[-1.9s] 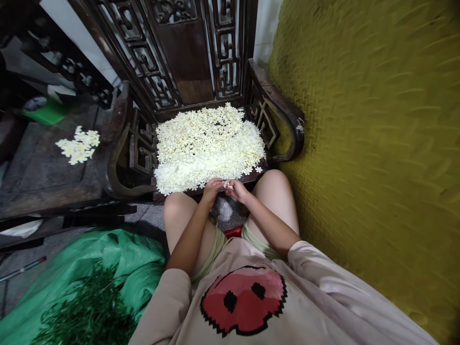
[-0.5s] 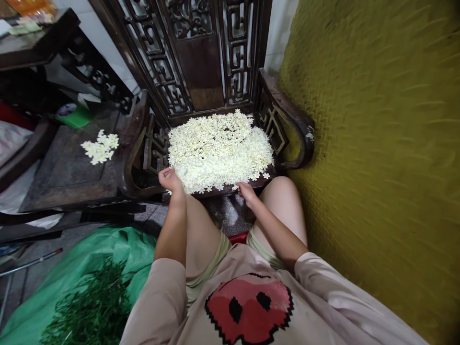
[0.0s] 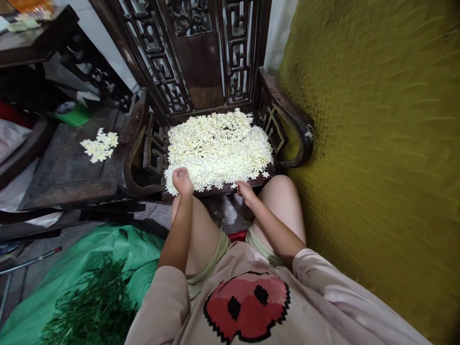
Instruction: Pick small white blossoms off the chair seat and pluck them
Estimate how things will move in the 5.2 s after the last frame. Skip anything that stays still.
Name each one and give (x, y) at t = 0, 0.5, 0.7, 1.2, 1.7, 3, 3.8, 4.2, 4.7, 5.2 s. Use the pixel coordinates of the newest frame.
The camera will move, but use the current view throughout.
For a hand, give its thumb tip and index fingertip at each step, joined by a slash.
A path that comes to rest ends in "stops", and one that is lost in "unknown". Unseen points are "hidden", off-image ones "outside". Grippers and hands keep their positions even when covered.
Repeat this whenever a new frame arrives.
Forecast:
small white blossom: hidden hidden hidden (206, 176) (236, 189) (229, 185) (228, 184) (229, 184) (229, 187) (240, 184)
left hand: (188, 170)/(187, 171) (223, 183)/(223, 183) (204, 168)/(204, 168) (211, 175)/(209, 172) (237, 191)/(238, 190) (230, 185)/(230, 185) (227, 183)/(227, 186) (228, 183)/(228, 186) (227, 185)/(229, 186) (220, 182)/(222, 187)
right hand: (235, 182)/(238, 186) (233, 181)/(235, 187) (235, 181)/(237, 186) (237, 179)/(237, 185) (236, 176)/(231, 187) (231, 184)/(231, 184) (230, 185)/(229, 184) (231, 184)/(230, 183) (228, 186)/(228, 187) (240, 182)/(238, 182)

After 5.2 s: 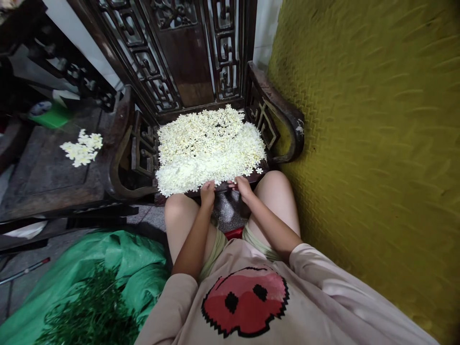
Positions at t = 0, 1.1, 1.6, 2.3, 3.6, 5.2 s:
small white blossom: (234, 182) (224, 184) (224, 184) (222, 183) hidden hidden
left hand: (214, 181)/(216, 185) (223, 183)/(224, 185) stops
right hand: (234, 179)/(232, 180) (224, 183)/(224, 185) (223, 183)/(224, 184) (223, 183)/(222, 184) (223, 183)/(223, 184) (225, 178)/(219, 186)

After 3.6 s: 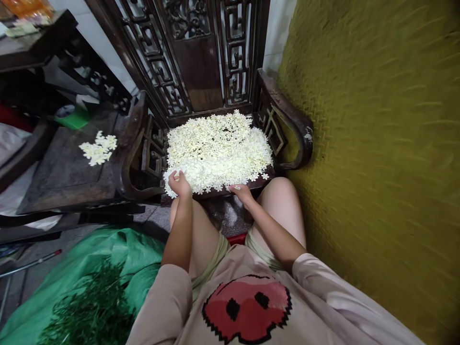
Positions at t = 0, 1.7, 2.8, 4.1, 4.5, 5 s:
small white blossom: hidden hidden hidden (192, 170) (226, 186) (224, 185)

